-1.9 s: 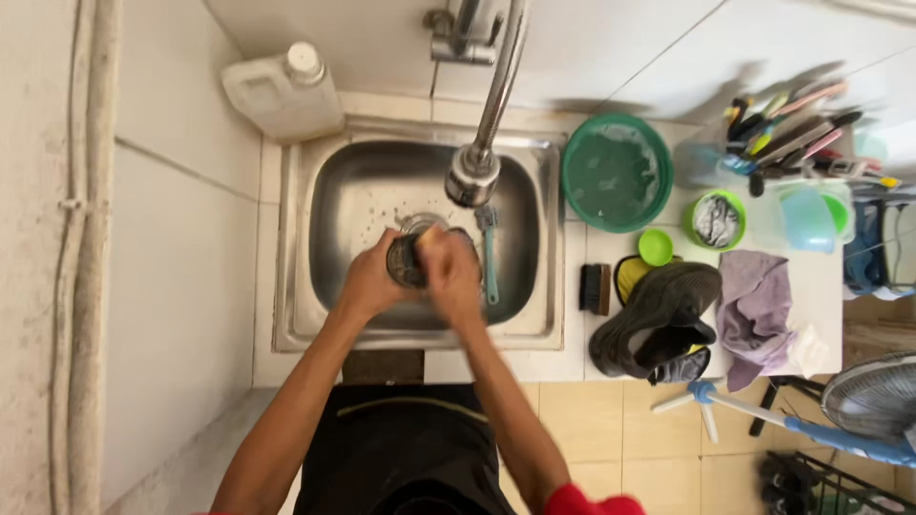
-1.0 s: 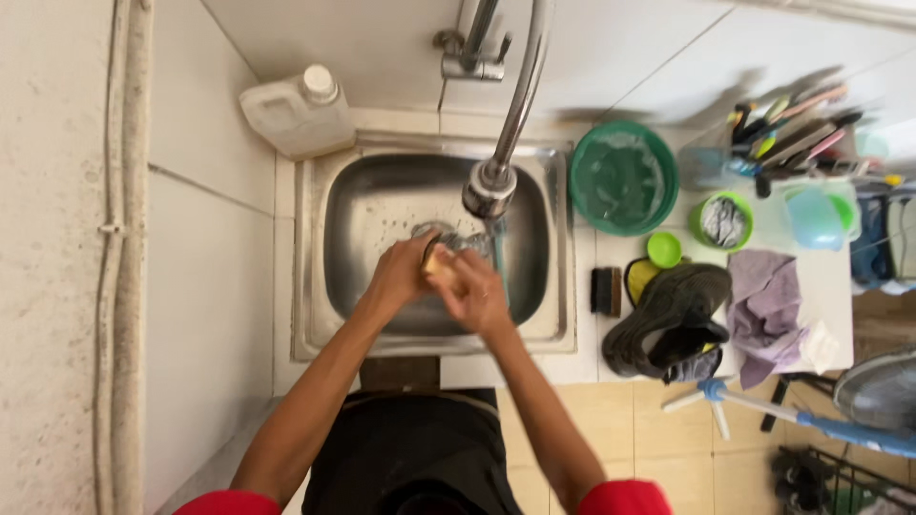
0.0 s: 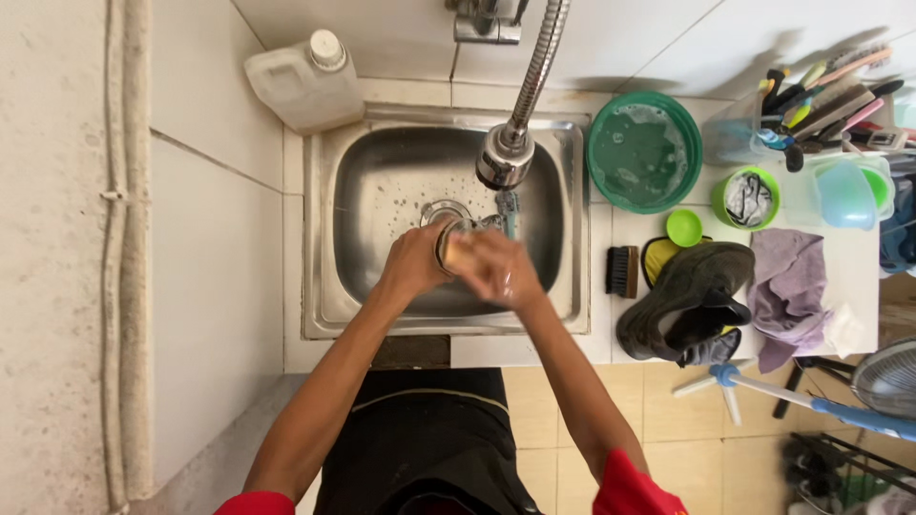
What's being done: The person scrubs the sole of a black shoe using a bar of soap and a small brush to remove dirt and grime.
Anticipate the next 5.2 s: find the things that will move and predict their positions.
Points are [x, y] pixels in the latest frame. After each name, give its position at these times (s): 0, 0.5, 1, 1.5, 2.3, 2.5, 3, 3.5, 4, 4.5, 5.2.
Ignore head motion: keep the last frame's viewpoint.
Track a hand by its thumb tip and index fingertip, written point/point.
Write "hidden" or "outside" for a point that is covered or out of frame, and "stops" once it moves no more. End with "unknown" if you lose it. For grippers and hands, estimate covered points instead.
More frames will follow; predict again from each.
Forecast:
black shoe with soapy treaded sole: [458, 237] [465, 245] [459, 248] [441, 263] [414, 295] [398, 327] [386, 344] [392, 351] [414, 341] [410, 342] [387, 381]
tan wooden block brush: [454, 252] [449, 268] [447, 249] [484, 228] [436, 256] [429, 279] [433, 287] [409, 328] [449, 268] [422, 313] [382, 354]
left hand: [457, 284]/[459, 229] [451, 293]/[457, 240] [455, 294]/[454, 234] [432, 306]/[414, 253] [437, 331]/[412, 286] [424, 367]/[383, 319] [401, 393]/[356, 350] [400, 401]/[364, 356] [418, 391]/[403, 334] [433, 378]/[407, 307] [403, 421]/[368, 389]
right hand: [454, 271]/[453, 250] [437, 289]/[441, 263] [456, 256]/[467, 228] [479, 214]/[486, 216] [422, 278]/[437, 264] [427, 296]/[435, 278] [432, 304]/[442, 286] [415, 338]/[419, 320] [442, 278]/[443, 267] [409, 338]/[410, 307] [374, 381]/[370, 354]

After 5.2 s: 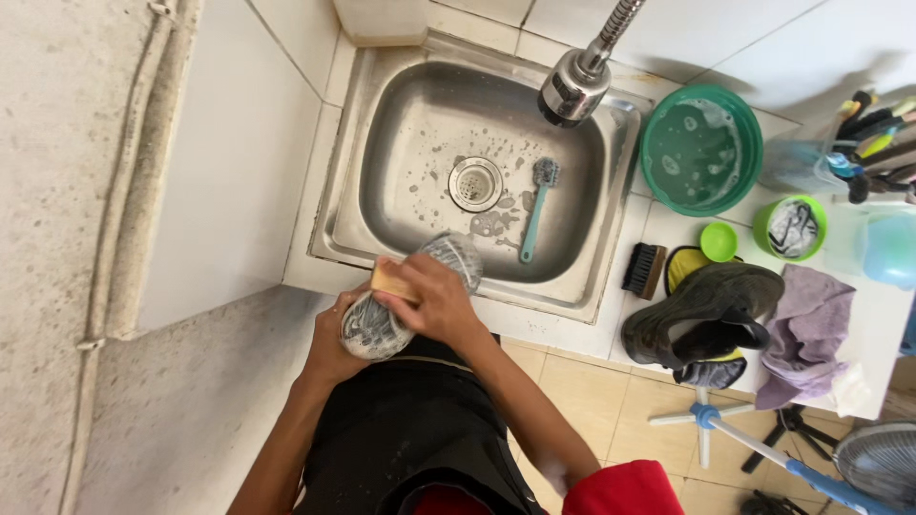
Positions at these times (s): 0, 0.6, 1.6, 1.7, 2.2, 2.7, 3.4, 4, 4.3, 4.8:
black shoe with soapy treaded sole: [392, 309] [385, 295] [397, 301] [392, 300] [382, 296] [469, 246] [497, 231] [514, 228] [519, 241] [518, 254]
tan wooden block brush: [394, 280] [435, 234] [467, 224] [449, 225] [452, 236] [534, 220] [541, 225] [562, 201] [566, 207] [552, 205]
left hand: [400, 351]/[372, 312] [398, 353]/[364, 306] [401, 353]/[354, 302] [399, 349]/[354, 306] [377, 322]/[376, 318] [449, 298]/[456, 217] [468, 273]/[506, 202] [481, 261]/[537, 194] [502, 277]/[532, 223] [508, 278]/[529, 234]
right hand: [380, 305]/[382, 278] [429, 259]/[442, 242] [457, 229]/[454, 217] [440, 234]/[436, 223] [440, 245]/[432, 234] [541, 206]/[534, 194] [536, 239]/[538, 218] [549, 221]/[558, 195] [548, 221]/[568, 186] [530, 218]/[555, 180]

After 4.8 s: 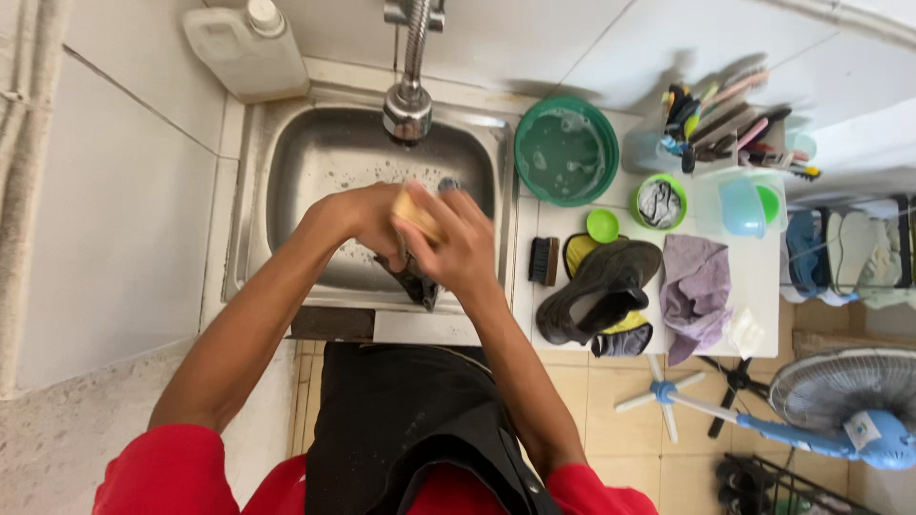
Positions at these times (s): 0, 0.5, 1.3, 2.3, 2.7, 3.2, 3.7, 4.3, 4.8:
black shoe with soapy treaded sole: [412, 265] [403, 235] [407, 268] [369, 237] [350, 256] [322, 287] [308, 329] [333, 329] [401, 256]
tan wooden block brush: [415, 215] [415, 261] [401, 242] [395, 261] [401, 226] [380, 281] [358, 288] [402, 240] hidden
left hand: [404, 288]/[422, 246] [379, 278]/[416, 218] [382, 284]/[413, 245] [350, 286]/[377, 232] [323, 302]/[344, 242] [303, 337]/[310, 284] [321, 381]/[304, 326] [306, 365]/[317, 341] [370, 308]/[357, 242]
right hand: [399, 229]/[412, 193] [404, 280]/[419, 242] [386, 268]/[398, 241] [381, 279]/[395, 257] [388, 236]/[401, 229] [389, 275]/[398, 274] [345, 304]/[352, 284] [403, 246]/[392, 242] [469, 232]/[458, 220]

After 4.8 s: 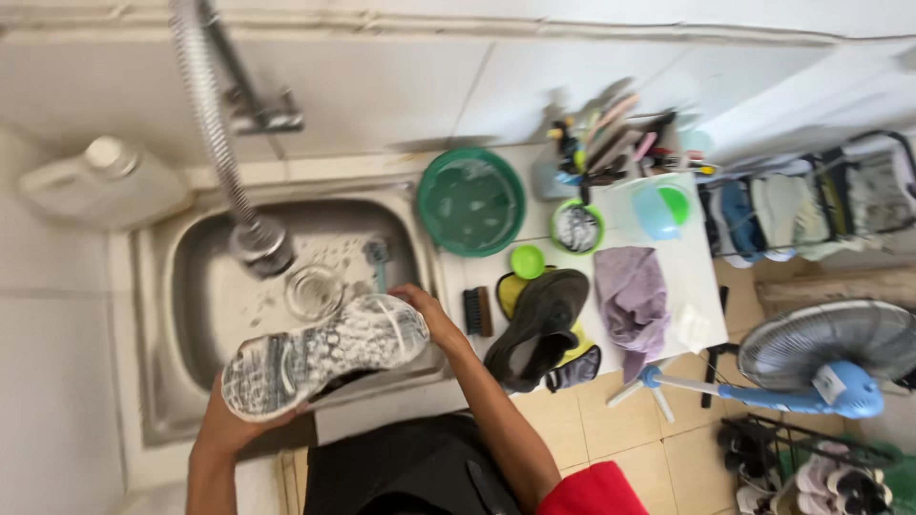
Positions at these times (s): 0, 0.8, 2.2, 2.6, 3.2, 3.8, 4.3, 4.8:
black shoe with soapy treaded sole: [326, 355] [415, 304] [334, 337] [359, 331] [358, 330] [345, 337] [355, 338] [353, 342]
thin black-handled brush: [584, 190] [588, 193] [345, 325] [354, 321] [392, 315] [392, 326] [407, 331] [417, 337]
left hand: [302, 421]/[276, 353] [385, 327]/[422, 280] [333, 377]/[332, 316] [354, 359]/[359, 303] [357, 368]/[360, 307] [355, 371]/[352, 312] [347, 381]/[350, 318] [341, 388]/[342, 322]
right hand: [393, 310]/[384, 296] [560, 213]/[590, 191] [347, 340]/[337, 323] [361, 331]/[359, 322] [373, 304]/[372, 332] [366, 324]/[367, 346] [400, 320]/[396, 344] [406, 335]/[419, 357]

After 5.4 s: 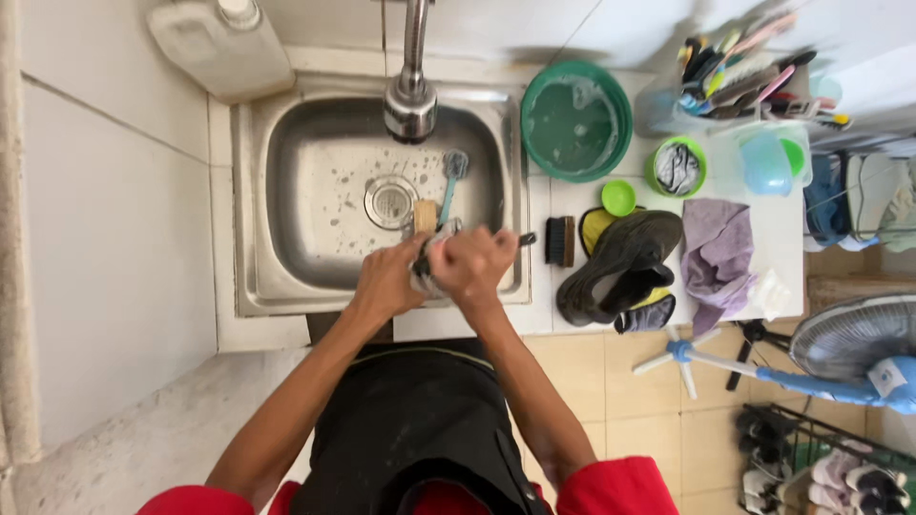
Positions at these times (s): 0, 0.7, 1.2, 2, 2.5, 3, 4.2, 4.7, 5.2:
black shoe with soapy treaded sole: [431, 266] [436, 258] [444, 259] [430, 250] [415, 259] [412, 251] [421, 265] [406, 249] [411, 251]
thin black-handled brush: [478, 252] [488, 236] [498, 226] [487, 239] [476, 233] [466, 252] [484, 223] [471, 227] [471, 242]
left hand: [425, 301]/[431, 241] [429, 296]/[431, 237] [429, 299]/[433, 243] [420, 293]/[416, 235] [402, 297]/[407, 240] [392, 290]/[402, 236] [411, 306]/[411, 255] [395, 283]/[399, 234] [407, 293]/[398, 237]
right hand: [453, 247]/[447, 268] [456, 239]/[457, 267] [474, 221]/[471, 242] [473, 223]/[469, 242] [453, 225]/[453, 246] [441, 250]/[445, 274] [469, 212]/[464, 228] [446, 219]/[443, 243] [457, 226]/[453, 243]

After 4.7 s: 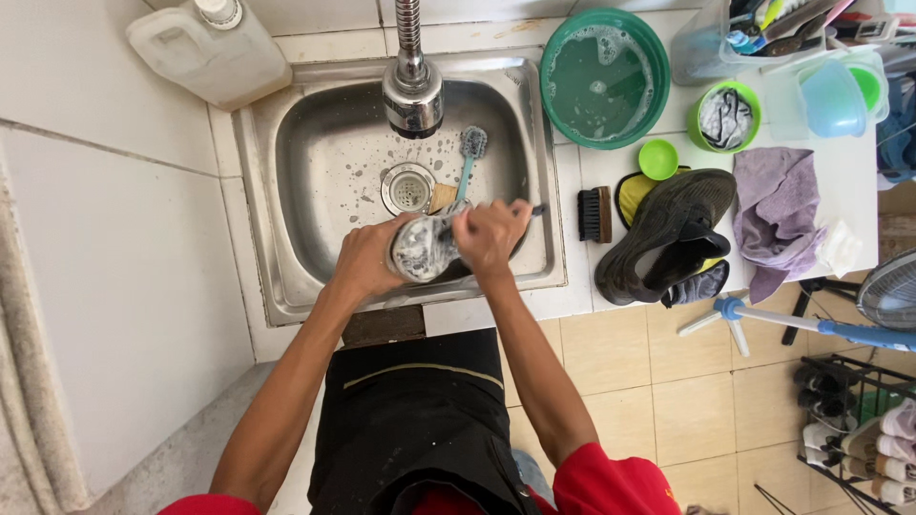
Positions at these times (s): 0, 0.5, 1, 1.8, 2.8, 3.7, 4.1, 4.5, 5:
black shoe with soapy treaded sole: [428, 248] [434, 249] [430, 253] [408, 250] [408, 240] [414, 231] [416, 245] [383, 267] [365, 324]
thin black-handled brush: [494, 217] [495, 231] [488, 252] [465, 236] [483, 231] [484, 250] [482, 246] [436, 261] [453, 271]
left hand: [420, 284]/[420, 231] [433, 295]/[419, 236] [430, 296]/[413, 248] [406, 291]/[401, 236] [398, 282]/[392, 225] [397, 274]/[393, 216] [411, 289]/[396, 234] [387, 315]/[363, 257] [380, 374]/[332, 325]
right hand: [467, 212]/[466, 237] [480, 215]/[477, 234] [467, 244]/[463, 262] [452, 227]/[458, 244] [449, 209]/[462, 235] [461, 241]/[455, 228] [458, 239]/[451, 229] [415, 268]/[406, 256] [432, 281]/[425, 270]

